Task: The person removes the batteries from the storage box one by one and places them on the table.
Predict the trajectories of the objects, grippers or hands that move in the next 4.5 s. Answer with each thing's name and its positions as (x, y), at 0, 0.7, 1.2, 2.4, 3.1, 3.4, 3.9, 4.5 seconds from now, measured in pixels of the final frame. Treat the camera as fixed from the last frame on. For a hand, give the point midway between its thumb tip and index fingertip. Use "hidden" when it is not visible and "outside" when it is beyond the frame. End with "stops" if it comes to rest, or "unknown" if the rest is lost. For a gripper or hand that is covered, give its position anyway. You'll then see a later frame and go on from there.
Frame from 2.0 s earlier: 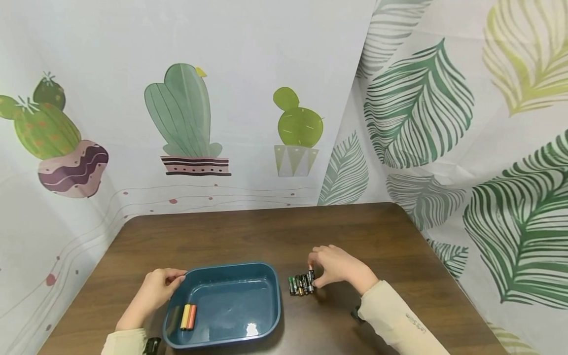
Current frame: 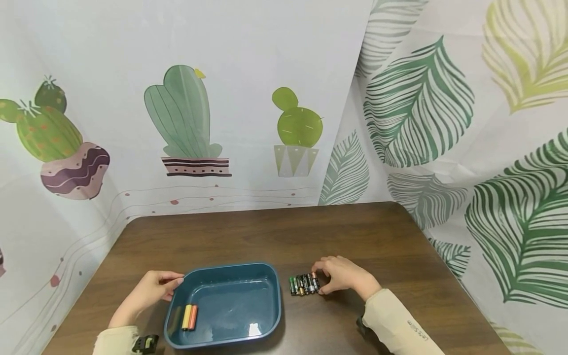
right hand: (318, 284) (322, 285) (319, 285) (318, 276) (265, 259) (239, 264) (207, 282) (193, 303)

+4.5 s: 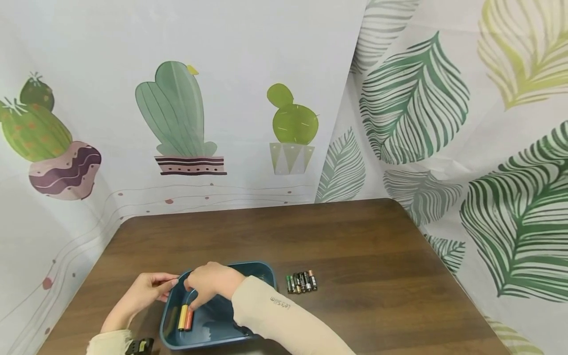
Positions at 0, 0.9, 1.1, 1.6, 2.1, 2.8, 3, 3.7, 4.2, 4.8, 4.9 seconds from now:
red-orange battery: (189, 318) (188, 317) (188, 317) hidden hidden hidden hidden hidden hidden (222, 291) (228, 288)
right hand: (188, 304) (187, 318) (187, 318) (186, 320) (186, 321) (186, 321) (189, 320) (194, 315) (198, 313) (221, 293) (229, 292)

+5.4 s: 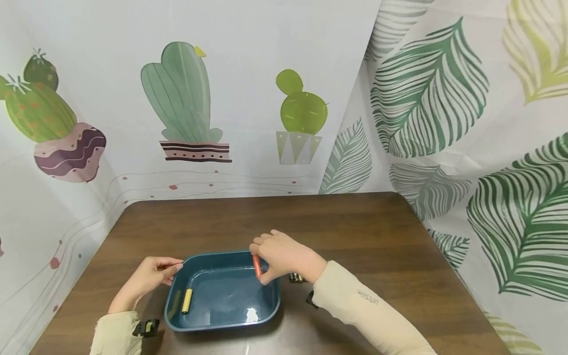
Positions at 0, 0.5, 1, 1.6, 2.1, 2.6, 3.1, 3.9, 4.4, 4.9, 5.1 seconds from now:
red-orange battery: (257, 265) (297, 257) (318, 263) (320, 267) stops
right hand: (260, 270) (299, 261) (320, 266) (322, 269) (321, 269) (322, 271) (322, 272) (305, 250) (263, 246) (226, 254) (212, 261)

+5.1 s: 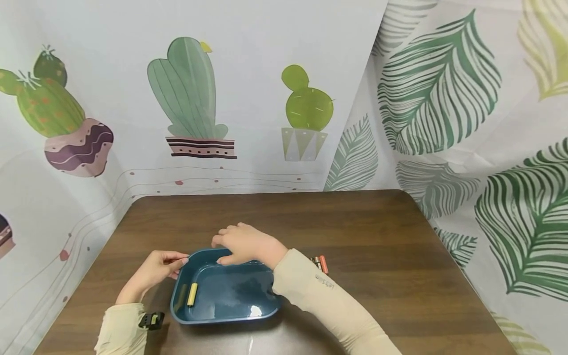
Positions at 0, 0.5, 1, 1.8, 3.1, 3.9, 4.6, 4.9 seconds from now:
yellow battery: (192, 295) (192, 295) (192, 295) (191, 297) (192, 295) (204, 290) (223, 276) (239, 267)
right hand: (217, 257) (197, 277) (193, 289) (190, 297) (193, 297) (203, 293) (224, 280) (241, 271)

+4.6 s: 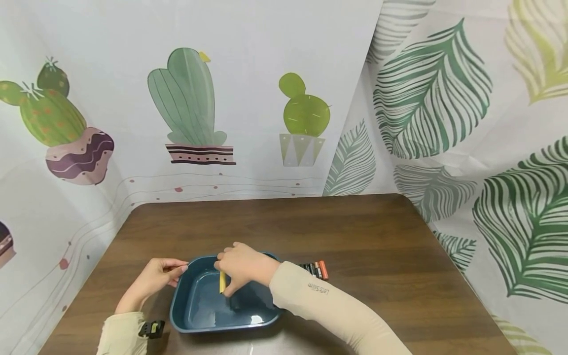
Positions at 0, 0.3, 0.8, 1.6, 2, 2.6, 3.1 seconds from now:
yellow battery: (222, 282) (238, 272) (257, 261) (298, 255) (317, 259) (328, 267) (327, 268)
right hand: (223, 285) (240, 276) (260, 265) (302, 259) (320, 262) (330, 270) (330, 271)

